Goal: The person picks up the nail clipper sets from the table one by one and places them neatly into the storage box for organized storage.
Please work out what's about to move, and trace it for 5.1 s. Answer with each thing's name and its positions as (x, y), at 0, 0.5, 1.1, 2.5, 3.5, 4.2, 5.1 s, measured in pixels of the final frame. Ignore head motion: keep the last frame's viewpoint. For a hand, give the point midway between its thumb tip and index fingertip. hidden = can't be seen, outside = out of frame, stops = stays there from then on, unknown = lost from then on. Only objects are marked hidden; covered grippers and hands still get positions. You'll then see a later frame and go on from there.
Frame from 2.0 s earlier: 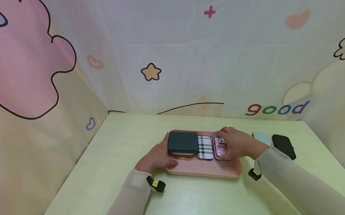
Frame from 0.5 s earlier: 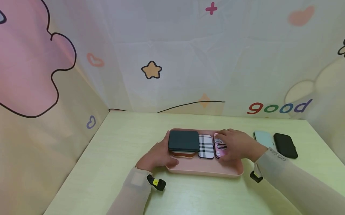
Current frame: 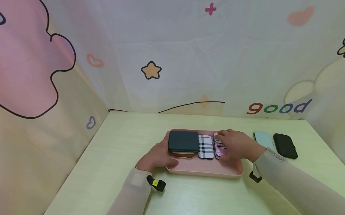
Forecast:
right hand: (214, 145) (215, 146) (215, 147) (233, 134) (249, 140) (251, 140) (248, 143)

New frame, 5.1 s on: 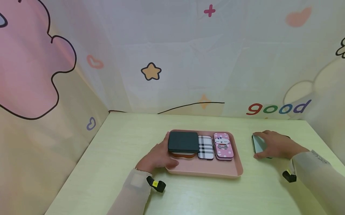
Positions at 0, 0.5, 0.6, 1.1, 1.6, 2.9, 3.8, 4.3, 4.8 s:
light blue nail clipper case: (259, 145) (257, 142) (255, 142) (249, 140) (240, 140) (212, 141) (204, 144) stops
right hand: (248, 143) (246, 141) (245, 141) (238, 140) (230, 140) (206, 141) (199, 145) (198, 145) (197, 145)

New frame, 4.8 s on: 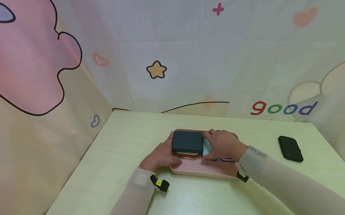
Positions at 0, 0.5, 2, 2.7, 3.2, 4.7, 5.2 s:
black nail clipper case: (291, 148) (291, 148) (291, 148) (291, 148) (291, 148) hidden (284, 143)
right hand: (201, 145) (205, 147) (205, 147) (208, 146) (218, 139) (266, 137) (278, 142)

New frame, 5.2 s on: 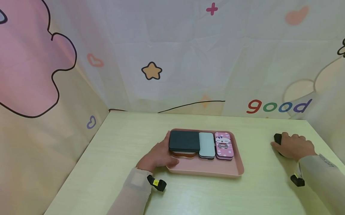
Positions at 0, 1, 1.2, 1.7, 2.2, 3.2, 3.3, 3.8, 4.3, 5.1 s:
black nail clipper case: (279, 140) (278, 140) (277, 141) (276, 141) (274, 144) (255, 136) (254, 134) (242, 132) (228, 134) (211, 140)
right hand: (274, 139) (273, 140) (272, 140) (270, 140) (266, 142) (249, 135) (248, 134) (237, 132) (224, 133) (209, 140)

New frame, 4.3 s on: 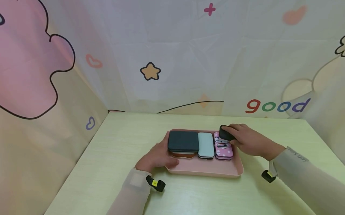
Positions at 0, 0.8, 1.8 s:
black nail clipper case: (227, 134) (210, 141) (209, 143)
right hand: (223, 133) (208, 140) (206, 142)

